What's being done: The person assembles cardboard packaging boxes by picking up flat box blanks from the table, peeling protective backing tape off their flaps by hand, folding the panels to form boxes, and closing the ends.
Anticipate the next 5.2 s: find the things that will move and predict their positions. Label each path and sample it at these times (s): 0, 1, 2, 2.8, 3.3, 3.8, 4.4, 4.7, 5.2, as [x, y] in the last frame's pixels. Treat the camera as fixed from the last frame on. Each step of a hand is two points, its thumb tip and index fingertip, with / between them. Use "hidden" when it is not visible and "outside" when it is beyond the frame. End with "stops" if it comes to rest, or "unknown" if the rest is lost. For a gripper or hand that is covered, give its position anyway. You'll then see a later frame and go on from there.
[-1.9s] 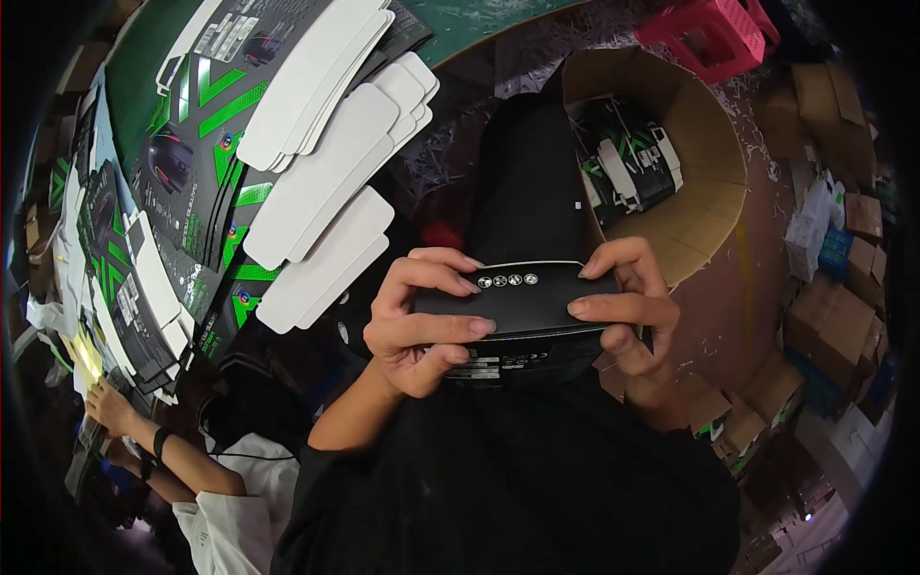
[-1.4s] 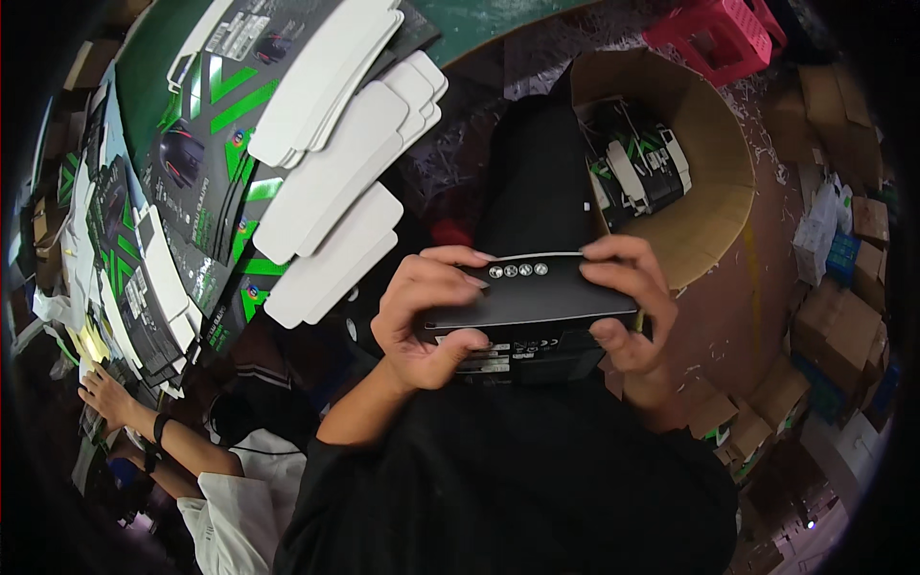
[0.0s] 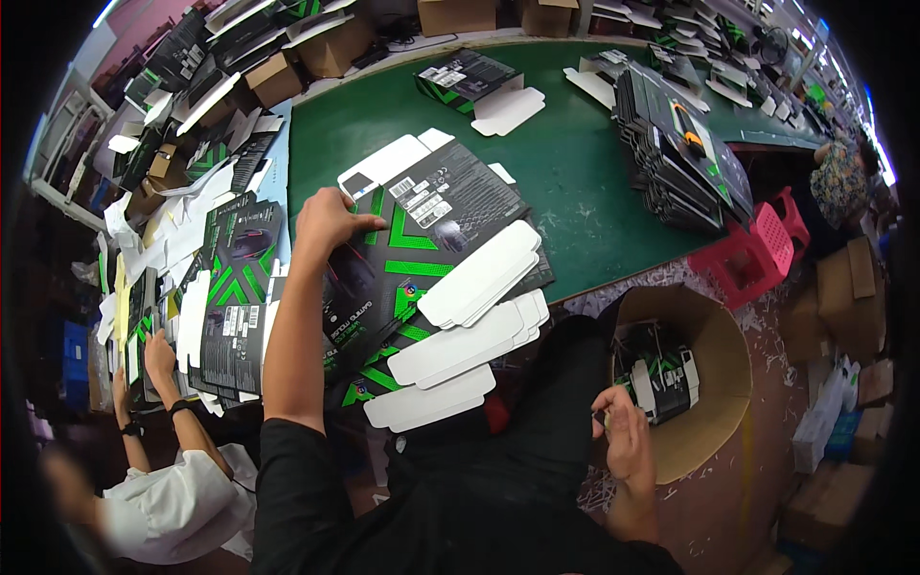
black and green mouse box: [410, 244] [490, 452] [455, 385] [433, 383] [414, 377] [234, 349] [487, 418] [546, 413] [503, 434]
small yellow utility knife: hidden hidden [660, 320] [644, 367] [633, 392] [598, 402] [552, 413] [559, 570] [581, 485]
white tape backing strip: hidden hidden [605, 287] [560, 459] hidden hidden hidden hidden hidden
left hand: [382, 227]/[343, 214] [493, 430]/[499, 407] [416, 252]/[418, 275] [383, 263]/[395, 284] [373, 276]/[391, 295] [315, 299]/[341, 315] [489, 415]/[448, 381] [524, 542]/[496, 424] [453, 486]/[458, 412]
right hand: [611, 404]/[600, 406] [562, 416]/[596, 406] [641, 288]/[657, 285] [575, 445]/[600, 465] [602, 377]/[630, 378] [539, 403]/[568, 391] [513, 433]/[556, 402] [514, 564]/[549, 524] [593, 472]/[561, 431]

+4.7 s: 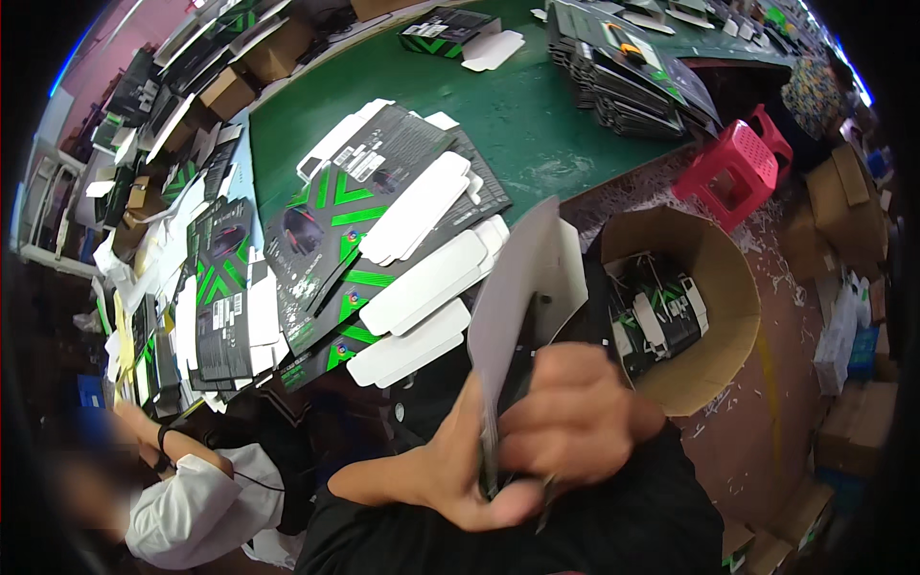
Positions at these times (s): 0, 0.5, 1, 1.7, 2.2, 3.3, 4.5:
black and green mouse box: [520, 331] [512, 351] [495, 356] [511, 378] [512, 374] [505, 370] [385, 93]
black and green mouse box: [356, 194] [356, 194] [356, 194] [356, 194] [356, 194] [356, 194] [343, 210]
small yellow utility knife: [546, 496] [572, 405] [582, 359] [591, 357] [598, 355] [594, 375] hidden
left hand: [523, 482]/[470, 349] [440, 428]/[434, 347] [445, 392]/[435, 341] [473, 360]/[473, 358] [482, 362]/[478, 351] [490, 407]/[443, 347] [287, 180]/[270, 185]
right hand: [489, 491]/[525, 437] [582, 389]/[545, 353] [544, 363]/[574, 340] [557, 358]/[563, 355] [562, 355]/[568, 333] [556, 370]/[564, 362] [539, 297]/[537, 303]

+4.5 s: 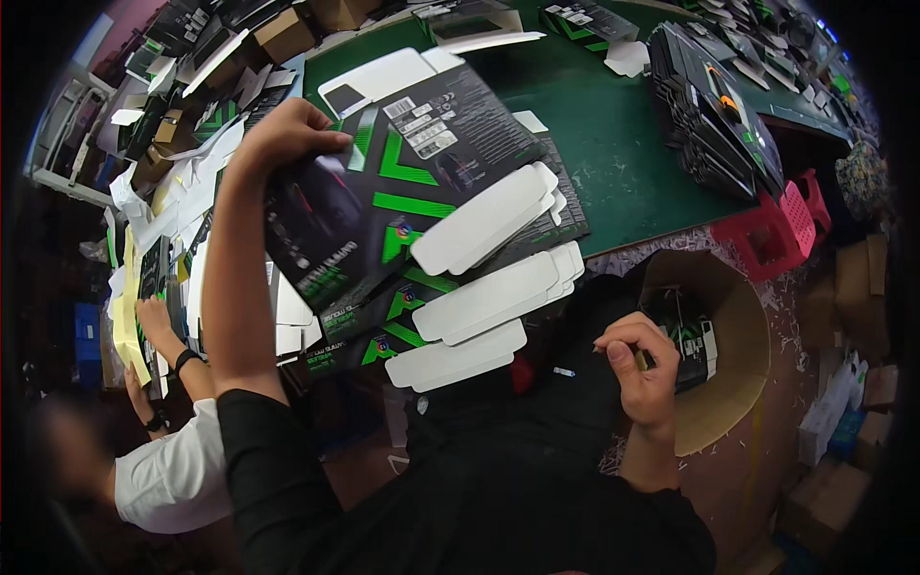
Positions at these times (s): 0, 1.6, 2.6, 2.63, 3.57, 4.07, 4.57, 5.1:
black and green mouse box: [395, 187] [526, 461] [538, 462] [537, 459] [503, 374] [460, 332] [473, 324] [465, 324]
small yellow utility knife: hidden hidden hidden hidden [688, 291] [685, 315] [683, 334] hidden
white tape backing strip: hidden [575, 411] [600, 419] [612, 431] hidden hidden hidden hidden
left hand: [343, 147]/[322, 149] [548, 423]/[542, 400] [558, 413]/[545, 395] [559, 412]/[544, 395] [523, 365]/[550, 364] [525, 396]/[553, 398] [543, 395]/[538, 402] [535, 405]/[534, 404]
right hand: [607, 342]/[601, 345] [595, 410]/[623, 407] [617, 421]/[641, 414] [625, 439]/[654, 428] [659, 263]/[682, 264] [658, 339]/[683, 345] [655, 306]/[668, 312] [629, 330]/[659, 344]

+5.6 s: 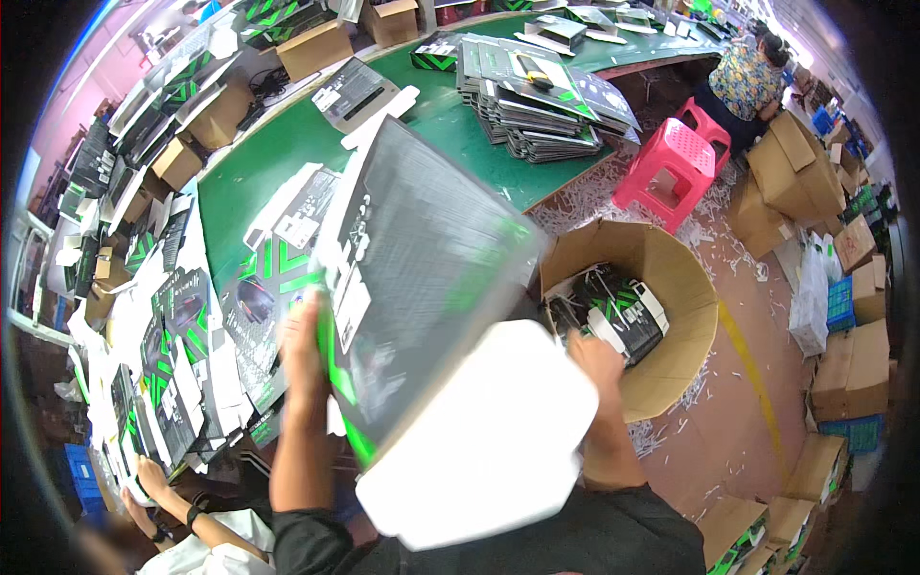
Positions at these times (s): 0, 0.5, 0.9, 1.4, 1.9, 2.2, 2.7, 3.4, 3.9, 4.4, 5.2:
black and green mouse box: [424, 309] [419, 373] [442, 358] [421, 390] [434, 424] [438, 408] [437, 405] [466, 429] [452, 443] [453, 445] [439, 437]
small yellow utility knife: hidden hidden [496, 479] [516, 422] [526, 391] [536, 389] [557, 382] [536, 393] [522, 400] [525, 404] [527, 416]
left hand: [318, 312]/[320, 325] [399, 369]/[365, 366] [450, 480]/[391, 374] [394, 441]/[388, 386] [389, 457]/[400, 403] [378, 452]/[384, 391] [386, 446]/[387, 389] [413, 402]/[415, 404] [411, 449]/[370, 420] [403, 455]/[419, 431] [441, 481]/[388, 432]
right hand: [550, 363]/[571, 340] [450, 400]/[473, 353] [416, 470]/[448, 423] [508, 403]/[461, 339] [496, 427]/[490, 384] [507, 416]/[497, 401] [551, 381]/[519, 358] [493, 373]/[488, 372] [487, 411]/[478, 396] [492, 413]/[478, 403] [488, 428]/[486, 410]

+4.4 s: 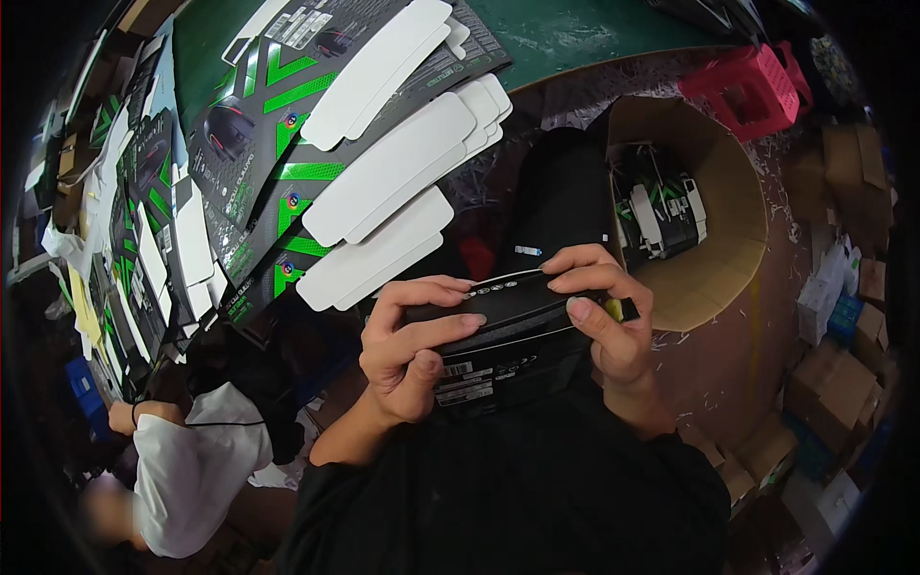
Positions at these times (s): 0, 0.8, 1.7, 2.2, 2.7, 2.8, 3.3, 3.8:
black and green mouse box: [506, 338] [486, 323] outside stops
black and green mouse box: [292, 89] [292, 89] [316, 97] [376, 278] [418, 287] [456, 200] [366, 224] [395, 244]
small yellow utility knife: [618, 309] [613, 322] hidden hidden hidden hidden hidden [625, 86]
white tape backing strip: hidden hidden hidden hidden [529, 329] [725, 333] hidden hidden
left hand: [449, 358]/[470, 318] [481, 382]/[425, 314] [270, 85]/[225, 82] [335, 248]/[304, 213] [383, 255]/[351, 229] [305, 173]/[313, 173] [459, 207]/[501, 240] [521, 230]/[542, 269]
right hand: [572, 309]/[557, 289] [562, 327]/[560, 299] [615, 257]/[583, 242] [489, 194]/[503, 158] [540, 321]/[603, 301] [699, 310]/[751, 280] [592, 21]/[607, 43] [579, 38]/[606, 55]

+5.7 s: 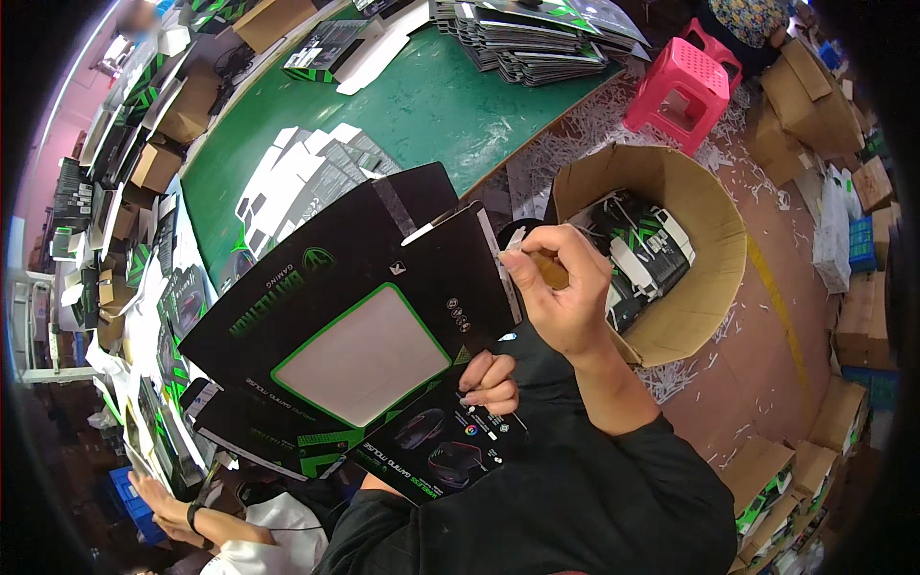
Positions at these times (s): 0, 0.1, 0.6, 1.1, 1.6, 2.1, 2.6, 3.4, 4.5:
black and green mouse box: hidden [357, 345] [361, 344] [320, 348] [381, 328] [447, 278] [431, 332] [458, 362] [470, 405]
small yellow utility knife: [551, 263] [557, 262] [564, 264] hidden hidden hidden [541, 303] hidden hidden
white tape backing strip: [513, 241] [523, 236] [534, 235] [500, 302] hidden hidden hidden hidden hidden
right hand: [510, 252]/[531, 250] [515, 250]/[534, 250] [526, 246]/[545, 247] [509, 298]/[523, 295] [505, 257]/[536, 197] [433, 384]/[476, 348] [521, 334]/[504, 277] [525, 330]/[523, 313] [537, 361]/[523, 347]

